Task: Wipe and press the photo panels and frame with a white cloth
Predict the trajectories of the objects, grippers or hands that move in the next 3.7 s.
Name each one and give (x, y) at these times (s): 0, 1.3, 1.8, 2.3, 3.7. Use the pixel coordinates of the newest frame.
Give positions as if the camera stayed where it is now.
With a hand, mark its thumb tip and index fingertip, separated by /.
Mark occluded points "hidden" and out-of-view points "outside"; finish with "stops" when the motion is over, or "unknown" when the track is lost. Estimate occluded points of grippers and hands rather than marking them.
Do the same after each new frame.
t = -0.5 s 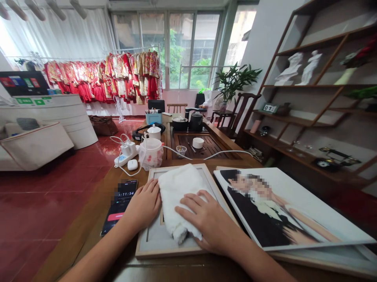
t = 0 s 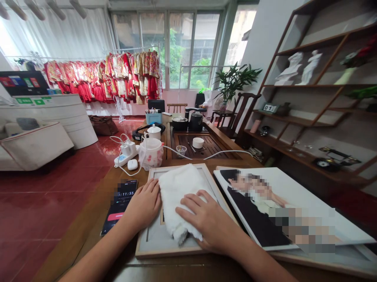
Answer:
right hand: (192, 236)/(176, 212) (192, 228)/(178, 207) (191, 232)/(177, 210) (192, 233)/(177, 211) (191, 235)/(178, 213)

